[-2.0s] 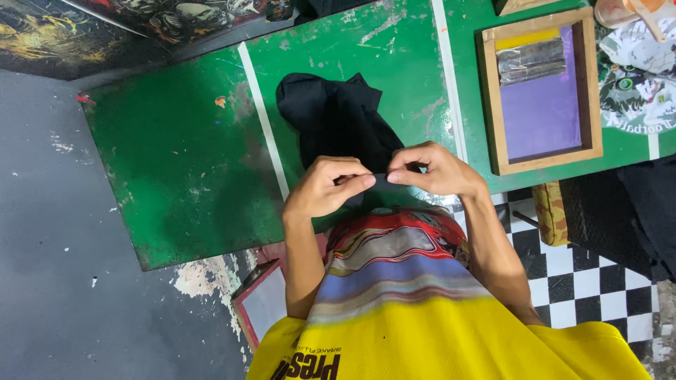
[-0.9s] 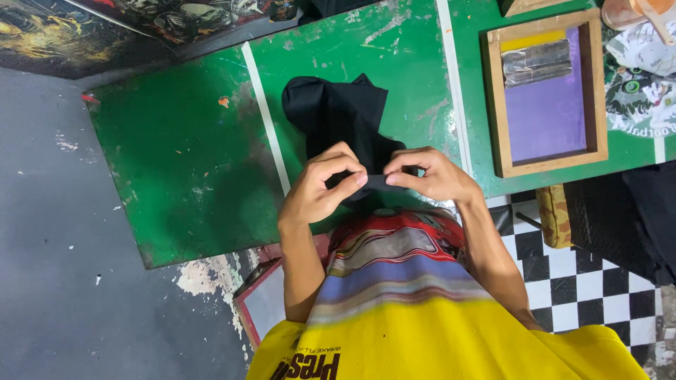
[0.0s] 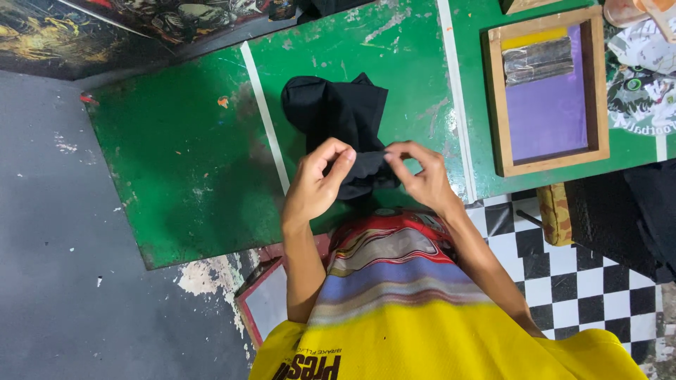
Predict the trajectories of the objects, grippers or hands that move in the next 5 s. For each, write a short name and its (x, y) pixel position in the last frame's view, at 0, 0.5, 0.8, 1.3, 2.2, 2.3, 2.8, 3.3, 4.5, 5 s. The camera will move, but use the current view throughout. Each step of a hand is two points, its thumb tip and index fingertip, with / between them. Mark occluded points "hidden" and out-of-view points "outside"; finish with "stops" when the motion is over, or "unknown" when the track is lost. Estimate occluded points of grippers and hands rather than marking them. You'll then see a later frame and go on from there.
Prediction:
black T-shirt with white lettering: (346, 127) (345, 126) (345, 127) (349, 130) (344, 128) (343, 129) (345, 129) (343, 131) (348, 135) (365, 139)
left hand: (349, 153)/(355, 163) (368, 170)/(369, 165) (359, 170)/(351, 179) (349, 173)/(340, 168) (372, 175)/(377, 175) (366, 173)/(372, 177) (367, 178)/(370, 175) (384, 166)/(395, 156) (384, 183)/(387, 176) (397, 194)/(397, 169)
right hand: (388, 156)/(386, 151) (409, 153)/(407, 148) (407, 168)/(405, 169) (405, 168)/(402, 173) (392, 178)/(392, 180) (399, 175)/(398, 178) (402, 171)/(399, 168) (396, 153)/(411, 135) (402, 177)/(403, 179) (405, 186)/(406, 190)

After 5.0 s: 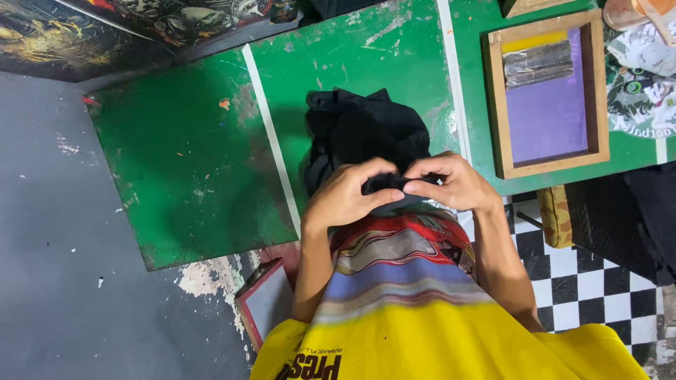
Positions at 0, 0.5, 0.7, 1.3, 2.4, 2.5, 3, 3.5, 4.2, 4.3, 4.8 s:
black T-shirt with white lettering: (365, 139) (368, 142) (367, 146) (370, 146) (371, 152) (374, 149) (374, 153) (368, 147) (373, 147) (370, 150) (378, 154)
left hand: (398, 194)/(398, 169) (396, 211)/(395, 169) (385, 193)/(382, 200) (378, 182)/(377, 189) (351, 181)/(335, 197) (371, 185)/(369, 171) (353, 192)/(348, 195) (381, 186)/(380, 180) (353, 193)/(350, 195) (369, 191)/(366, 196) (339, 198)/(326, 210)
right hand: (406, 185)/(407, 190) (405, 190)/(404, 192) (408, 194)/(406, 194) (403, 194)/(403, 194) (417, 176)/(420, 182) (409, 179)/(412, 186) (412, 187)/(419, 190) (403, 190)/(407, 191) (463, 124)/(467, 114) (416, 156)/(422, 119) (455, 150)/(454, 140)

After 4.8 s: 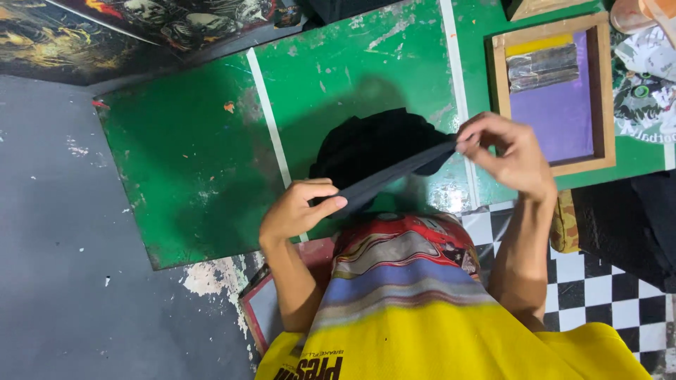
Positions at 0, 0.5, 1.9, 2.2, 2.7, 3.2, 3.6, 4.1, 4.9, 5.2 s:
black T-shirt with white lettering: (380, 154) (383, 155) (382, 149) (379, 154) (378, 156) (372, 154) (370, 154) (380, 148) (400, 152) (374, 146)
left hand: (342, 198)/(328, 210) (365, 193)/(357, 203) (377, 187)/(373, 190) (368, 181)/(363, 185) (360, 184)/(353, 191) (379, 198)/(368, 203) (369, 188)/(360, 197) (378, 201)/(367, 203) (361, 201)/(339, 209) (378, 198)/(369, 206)
right hand: (458, 150)/(457, 141) (439, 171)/(433, 161) (384, 188)/(384, 185) (412, 166)/(417, 172) (412, 173)/(415, 186) (392, 197)/(391, 145) (405, 180)/(406, 178) (435, 143)/(439, 131) (515, 123)/(518, 127) (390, 210)/(383, 160)

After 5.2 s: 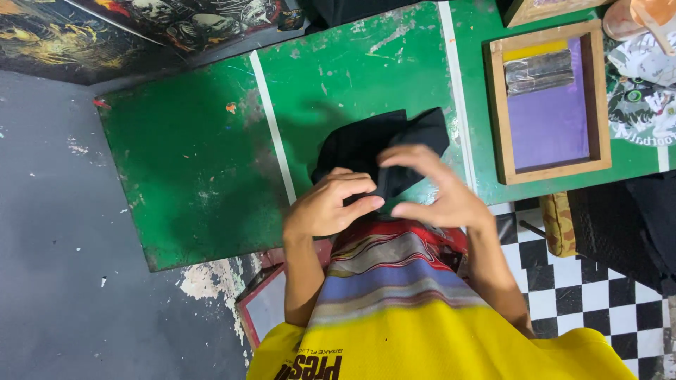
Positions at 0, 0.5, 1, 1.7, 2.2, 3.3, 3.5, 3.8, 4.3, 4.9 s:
black T-shirt with white lettering: (374, 148) (380, 156) (377, 149) (377, 147) (410, 146) (389, 106) (379, 103) (377, 107) (372, 108) (368, 108)
left hand: (377, 200)/(368, 207) (356, 191)/(349, 202) (377, 194)/(378, 193) (381, 185)/(376, 156) (390, 167)/(387, 152) (362, 183)/(356, 164) (415, 176)/(419, 159) (411, 169)/(411, 163) (407, 175)/(408, 169) (406, 175)/(407, 174)
right hand: (389, 211)/(383, 162) (440, 153)/(442, 150) (379, 196)/(376, 176) (395, 174)/(385, 153) (518, 156)/(531, 132) (456, 180)/(453, 167) (431, 168)/(425, 158) (428, 166)/(424, 152) (418, 177)/(413, 162) (426, 169)/(424, 160)

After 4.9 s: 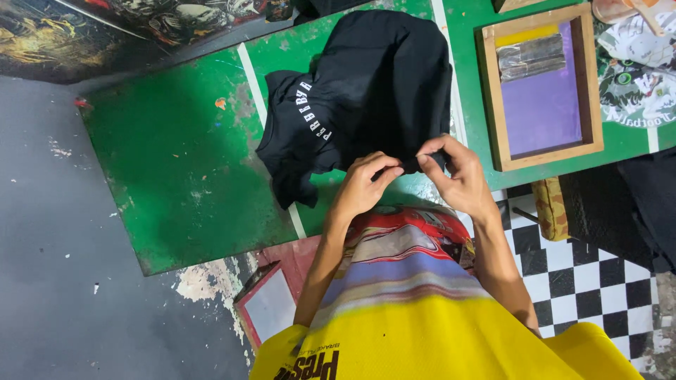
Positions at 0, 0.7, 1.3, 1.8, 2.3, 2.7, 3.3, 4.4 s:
left hand: (401, 169)/(402, 167) (387, 167)/(387, 167) (381, 167)/(382, 165) (384, 168)/(385, 168) (381, 167)/(382, 168) (383, 168)/(381, 169) (379, 170)/(381, 170) (378, 170)/(373, 171)
right hand: (421, 162)/(418, 153) (413, 160)/(410, 155) (407, 163)/(404, 158) (392, 171)/(390, 163) (395, 165)/(399, 153) (392, 170)/(392, 161) (387, 172)/(385, 163) (402, 160)/(399, 156)

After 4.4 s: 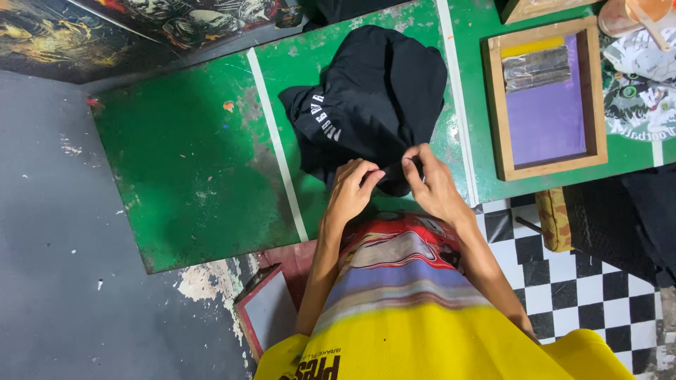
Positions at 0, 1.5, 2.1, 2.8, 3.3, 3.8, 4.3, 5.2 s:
black T-shirt with white lettering: (370, 110) (381, 117) (382, 119) (384, 122) (378, 124) (383, 115) stops
left hand: (382, 172)/(377, 173) (364, 196)/(364, 197) (363, 193)/(366, 188) (323, 153)/(359, 152) (306, 166)/(326, 159) (357, 162)/(345, 131) (391, 180)/(385, 172) (361, 154)/(371, 142)
right hand: (407, 163)/(404, 159) (393, 189)/(390, 185) (393, 188)/(391, 187) (448, 118)/(407, 116) (429, 128)/(420, 113) (390, 155)/(382, 148) (390, 174)/(385, 166) (482, 129)/(474, 127)

